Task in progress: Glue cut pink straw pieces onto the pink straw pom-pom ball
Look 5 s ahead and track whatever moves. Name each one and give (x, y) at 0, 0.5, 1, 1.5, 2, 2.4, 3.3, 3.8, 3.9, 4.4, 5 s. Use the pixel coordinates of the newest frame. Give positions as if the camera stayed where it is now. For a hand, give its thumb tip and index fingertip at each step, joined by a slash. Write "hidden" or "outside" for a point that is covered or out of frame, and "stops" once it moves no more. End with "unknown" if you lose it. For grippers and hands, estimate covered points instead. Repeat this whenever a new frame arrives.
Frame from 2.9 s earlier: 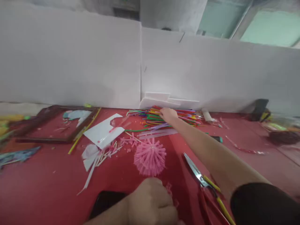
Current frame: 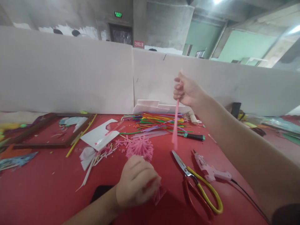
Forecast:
long pink straw: (176, 117) (170, 137) (166, 164) (143, 176) (147, 183) (134, 153) (131, 146) stops
pale pink straw: (174, 122) (168, 130) (161, 148) (142, 163) (210, 82) hidden hidden hidden hidden hidden hidden
left hand: (156, 176)/(156, 181) (134, 164)/(135, 139) (149, 151)/(149, 140) (158, 151)/(156, 150) (158, 155)/(154, 157) (142, 138)/(139, 141) (139, 134)/(136, 139) stops
right hand: (178, 71)/(174, 79) (169, 103)/(170, 103) (160, 114)/(159, 114) (148, 128)/(150, 129) (218, 67)/(204, 67) (153, 117)/(154, 114) (153, 116)/(154, 113) (155, 110)/(156, 108) (155, 110)/(156, 107) (149, 118)/(149, 115) (154, 116)/(154, 113)

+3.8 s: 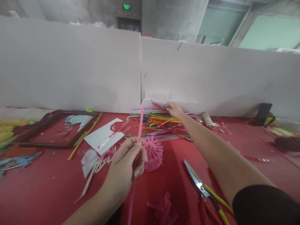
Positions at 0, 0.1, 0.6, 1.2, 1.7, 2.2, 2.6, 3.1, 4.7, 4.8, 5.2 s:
right hand: (163, 109)/(165, 106) (163, 109)/(164, 106) (157, 118)/(157, 114) (162, 115)/(163, 113) (160, 116)/(161, 113) (163, 108)/(165, 106) (164, 108)/(165, 107) (159, 123)/(158, 119) unknown

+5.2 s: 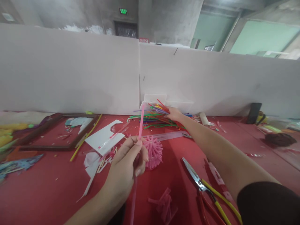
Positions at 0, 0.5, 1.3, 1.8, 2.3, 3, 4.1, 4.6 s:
long pink straw: (138, 158) (138, 158) (155, 179) (161, 192) (157, 181) (156, 181) outside (162, 207)
left hand: (147, 141)/(143, 147) (147, 141)/(143, 146) (165, 161)/(159, 166) (169, 181)/(163, 188) (159, 176)/(159, 185) (158, 176)/(158, 184) outside (169, 201)/(173, 201)
right hand: (162, 115)/(162, 111) (166, 112)/(167, 110) (173, 120)/(168, 127) (169, 143)/(168, 149) (157, 117)/(158, 115) (162, 115)/(163, 113) (189, 199)/(183, 184) (204, 185)/(203, 181)

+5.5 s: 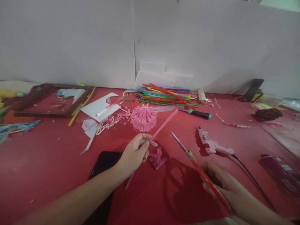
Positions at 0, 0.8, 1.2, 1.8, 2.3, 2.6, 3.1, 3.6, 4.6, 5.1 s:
long pink straw: (148, 144) (152, 148) (152, 149) (153, 148) (142, 161) (141, 163) (141, 162) (140, 163) (141, 165) (156, 179)
red and yellow handled scissors: (196, 164) (195, 172) (193, 170) (192, 170) (193, 167) (196, 173) (199, 178) (197, 165) (194, 142) (194, 142)
cut length of pink straw: hidden hidden hidden hidden (169, 131) (169, 131) (169, 131) (169, 131) (170, 136) (169, 142)
left hand: (150, 141)/(150, 140) (154, 145)/(152, 144) (155, 144)/(152, 143) (156, 145)/(153, 143) (155, 145)/(153, 144) (152, 143)/(152, 143) (152, 142)/(151, 142) (151, 142)/(151, 143) (155, 142)/(151, 141) (165, 171)/(161, 175)
right hand: (198, 182)/(200, 184) (192, 183)/(201, 191) (189, 179)/(198, 188) (187, 178)/(200, 185) (185, 180)/(200, 186) (190, 191)/(201, 188) (194, 194)/(208, 193) unknown

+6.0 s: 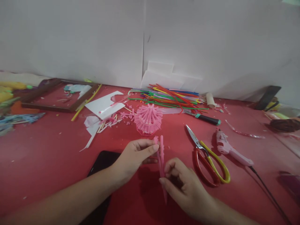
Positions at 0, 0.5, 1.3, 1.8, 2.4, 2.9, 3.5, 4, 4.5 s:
long pink straw: (161, 170) (159, 177) (159, 201) (158, 202) (161, 197) (160, 195) (146, 135) (158, 135) (161, 137)
cut length of pink straw: (163, 164) (162, 170) (155, 198) (155, 199) (167, 189) (161, 188) (157, 139) (165, 137) (164, 140)
left hand: (161, 147)/(159, 149) (164, 150)/(162, 150) (173, 172)/(171, 175) (175, 176)/(169, 180) (172, 163)/(161, 162) (175, 167)/(164, 168) (171, 161)/(170, 159) (169, 156)/(163, 166) (170, 159)/(165, 165)
right hand: (161, 178)/(165, 179) (161, 186)/(165, 183) (168, 163)/(166, 162) (174, 159)/(171, 162) (167, 165)/(165, 167) (176, 153)/(169, 143) (173, 155)/(175, 166) (165, 170)/(163, 172) (169, 172)/(164, 169)

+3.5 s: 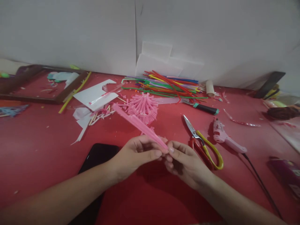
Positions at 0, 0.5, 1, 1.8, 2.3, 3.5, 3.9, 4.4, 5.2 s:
long pink straw: (140, 127) (153, 127) (155, 129) (144, 124) (145, 123) (158, 133) (161, 131) (150, 121) (156, 125)
cut length of pink straw: (149, 133) (158, 130) (159, 133) (148, 128) (149, 127) (161, 137) (164, 136) (154, 126) (159, 131)
short pink straw piece: hidden hidden hidden hidden hidden (161, 157) (161, 156) (159, 143) (158, 159)
left hand: (165, 154)/(165, 151) (163, 148)/(157, 158) (164, 151)/(159, 156) (160, 146)/(158, 148) (158, 143)/(158, 149) (167, 156)/(161, 160) (165, 156)/(160, 161) (160, 144)/(158, 147) (159, 144)/(160, 143)
right hand: (167, 147)/(170, 156) (159, 162)/(158, 163) (162, 163)/(158, 160) (165, 148)/(159, 146) (165, 144)/(158, 145) (164, 149)/(165, 146) (164, 148)/(166, 147) (159, 152)/(158, 162) (154, 157)/(156, 166)

